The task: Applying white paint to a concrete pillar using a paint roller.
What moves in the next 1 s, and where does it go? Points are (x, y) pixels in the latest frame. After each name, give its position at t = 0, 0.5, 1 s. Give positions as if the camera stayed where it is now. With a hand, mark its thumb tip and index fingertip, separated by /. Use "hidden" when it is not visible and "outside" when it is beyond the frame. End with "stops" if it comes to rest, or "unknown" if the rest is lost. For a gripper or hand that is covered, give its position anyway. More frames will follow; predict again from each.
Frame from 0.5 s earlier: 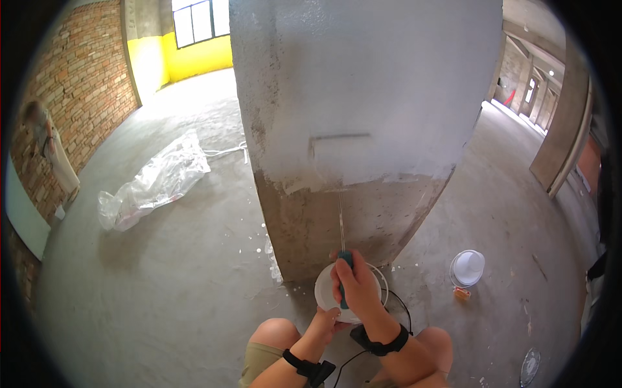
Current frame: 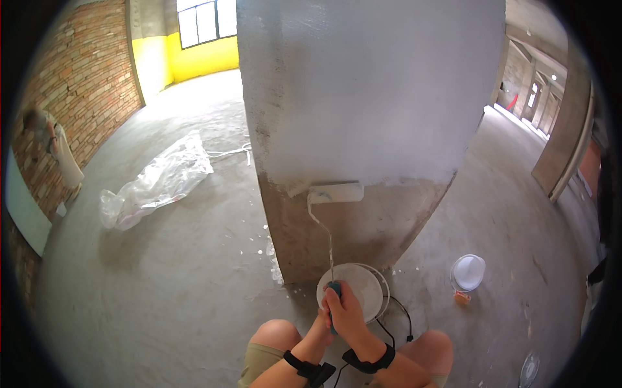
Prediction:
paint roller with blue handle: (336, 193) (293, 193) (282, 202)
right hand: (328, 291)/(324, 291) (292, 294)/(295, 293) (287, 299)/(290, 298)

